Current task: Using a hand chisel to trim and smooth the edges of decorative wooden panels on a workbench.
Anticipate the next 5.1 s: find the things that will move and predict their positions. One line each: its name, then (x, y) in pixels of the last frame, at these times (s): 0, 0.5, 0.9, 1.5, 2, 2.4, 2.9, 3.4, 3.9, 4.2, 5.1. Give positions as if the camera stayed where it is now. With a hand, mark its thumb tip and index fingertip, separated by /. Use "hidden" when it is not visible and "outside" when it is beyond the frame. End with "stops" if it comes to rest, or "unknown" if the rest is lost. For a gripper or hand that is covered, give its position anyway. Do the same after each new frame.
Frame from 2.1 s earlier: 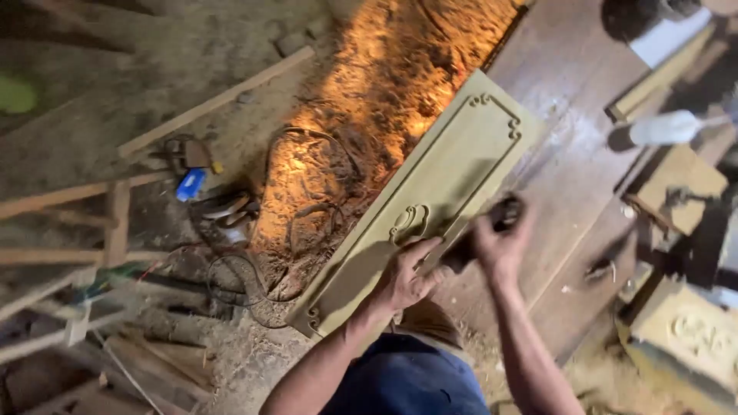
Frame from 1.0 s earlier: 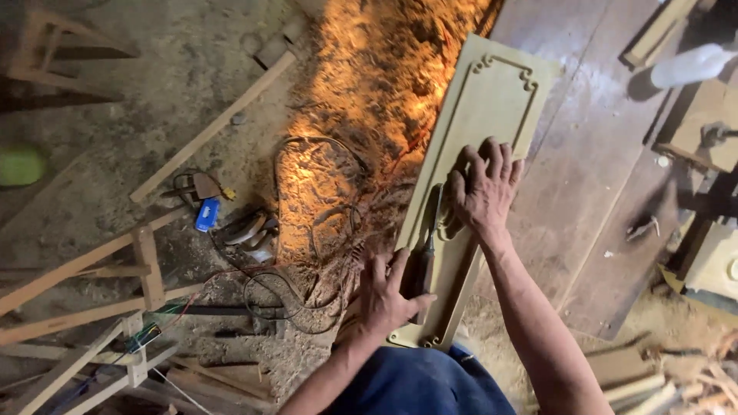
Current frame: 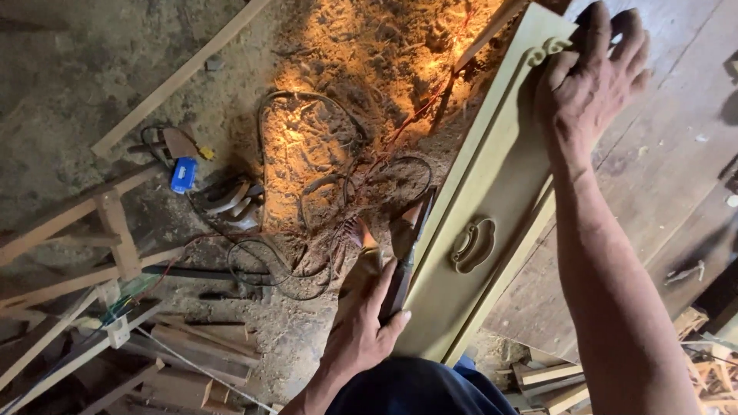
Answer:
long pale carved wooden panel: (482, 221) (486, 207) (486, 202) (490, 201) (494, 200) (489, 196) (492, 198) (490, 202) (489, 197) (488, 194) (495, 189)
hand chisel with dark wooden handle: (407, 261) (395, 267) (396, 258) (391, 256) (403, 250) (396, 247) (411, 229) (405, 240) (410, 226) (430, 186) (458, 164)
left hand: (407, 313)/(389, 258) (389, 314)/(377, 267) (386, 306)/(377, 260) (382, 298)/(377, 255) (394, 295)/(390, 251) (388, 289)/(383, 243) (398, 270)/(398, 223) (395, 281)/(392, 235) (401, 264)/(401, 221) (415, 232)/(414, 194) (447, 208)/(441, 166)
right hand: (564, 55)/(602, 3) (595, 38)/outside (596, 36)/outside (606, 26)/outside (608, 27)/outside (601, 23)/outside (605, 34)/outside (602, 33)/outside (604, 26)/outside (603, 19)/outside (610, 13)/outside

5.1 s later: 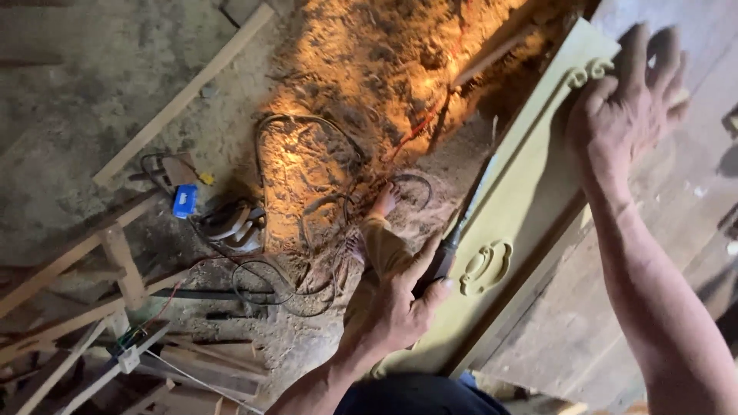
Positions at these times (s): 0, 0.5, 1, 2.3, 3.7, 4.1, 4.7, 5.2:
hand chisel with dark wooden handle: (454, 234) (456, 216) (450, 241) (458, 212) (473, 193) (494, 153) (504, 149) (502, 152)
left hand: (445, 281)/(438, 233) (440, 266)/(432, 217) (430, 305)/(426, 258) (435, 274)/(440, 228) (450, 254)/(450, 207) (476, 205)/(476, 156) (481, 207)/(479, 161) (476, 210)/(481, 165)

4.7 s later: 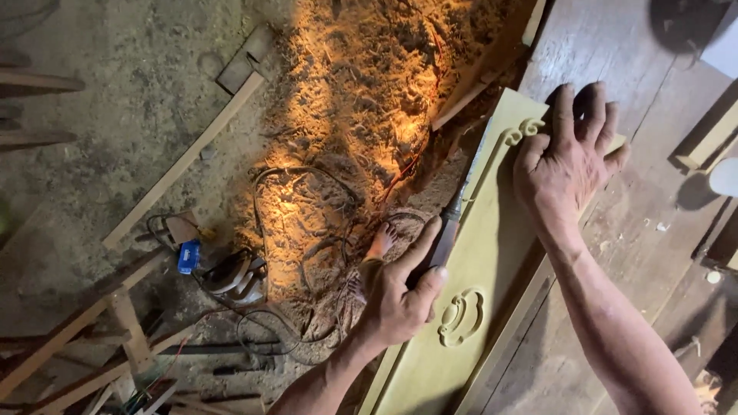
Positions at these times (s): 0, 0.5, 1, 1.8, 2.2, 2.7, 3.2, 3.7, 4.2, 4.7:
long pale carved wooden panel: (467, 294) (469, 292) (469, 292) (467, 293) (468, 292) (469, 291) (477, 311) (472, 302) (473, 292) (474, 290)
hand chisel with dark wooden handle: (454, 207) (452, 212) (472, 154) (462, 196) (446, 224) (460, 194) (368, 245) (359, 384) outside outside
left hand: (438, 265)/(436, 219) (433, 269)/(435, 225) (453, 217)/(453, 170) (440, 253)/(439, 205) (427, 286)/(416, 239) (442, 250)/(442, 200) (364, 320)/(354, 272) outside/(343, 408) outside outside
right hand: (541, 139)/(564, 81) (542, 135)/(566, 78) (541, 139)/(564, 80) (543, 141)/(563, 79) (540, 141)/(561, 83) (542, 139)/(562, 81) (470, 226)/(473, 183) (521, 157)/(536, 129) (496, 204)/(531, 162) (491, 204)/(525, 161)

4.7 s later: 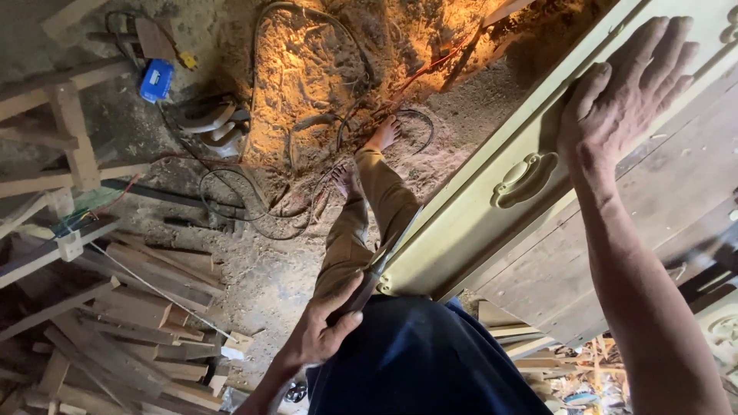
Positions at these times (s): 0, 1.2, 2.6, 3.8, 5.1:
hand chisel with dark wooden handle: (377, 267) (379, 268) (387, 250) (371, 261) (316, 251)
left hand: (359, 314)/(361, 275) (361, 316)/(366, 271) (367, 297)/(371, 255) (351, 301)/(358, 257) (310, 316)/(296, 268)
right hand: (604, 67)/(668, 25) (615, 68)/(682, 17) (623, 68)/(691, 15) (620, 66)/(691, 15) (444, 169)/(447, 171)

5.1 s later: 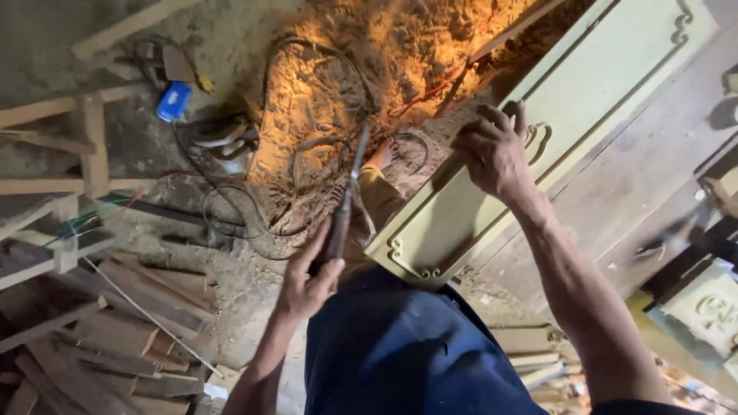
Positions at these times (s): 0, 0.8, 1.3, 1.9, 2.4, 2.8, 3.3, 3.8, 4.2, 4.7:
long pale carved wooden panel: (528, 141) (538, 232) (551, 252) (545, 261) (535, 262) (535, 259) (538, 263) (536, 263) stops
hand chisel with dark wooden handle: (347, 198) (332, 271) (350, 287) (356, 326) (350, 315) (396, 296) (396, 291) (374, 304) (380, 296) (394, 295)
left hand: (338, 259)/(329, 213) (317, 321)/(312, 279) (333, 334)/(333, 292) (331, 366)/(337, 327) (315, 344)/(329, 313) (369, 326)/(378, 293) (368, 321)/(381, 287) (342, 334)/(355, 302) (349, 324)/(362, 293) (358, 328)/(372, 298)
right hand: (455, 143)/(457, 146) (492, 214)/(493, 206) (500, 243)/(510, 225) (540, 236)/(572, 219) (555, 236)/(582, 226) stops

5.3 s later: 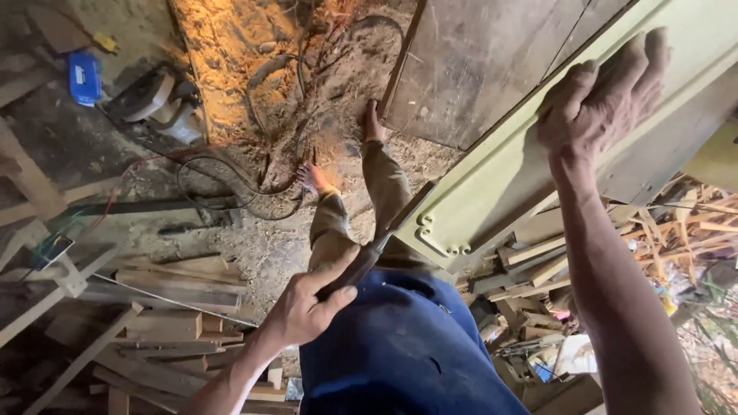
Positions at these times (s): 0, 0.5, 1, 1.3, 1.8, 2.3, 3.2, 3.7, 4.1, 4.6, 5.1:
long pale carved wooden panel: (568, 124) (570, 123) (563, 125) (552, 120) (592, 104) (457, 149) (667, 96) outside outside outside outside
hand chisel with dark wooden handle: (378, 242) (395, 221) (380, 239) (316, 257) (368, 215) (200, 216) outside outside outside outside outside
left hand: (352, 292)/(355, 249) (371, 264)/(380, 222) (347, 290)/(353, 245) (316, 315)/(317, 291) (392, 218)/(381, 213) (215, 187)/(209, 198) outside (644, 8)/outside (577, 19)/outside outside outside
right hand: (590, 65)/(634, 31) (590, 63)/(635, 28) (589, 64)/(646, 29) (585, 62)/(648, 27) (564, 66)/(602, 46) (410, 234)/(430, 155) (533, 107)/(632, 67) (674, 77)/outside outside outside outside

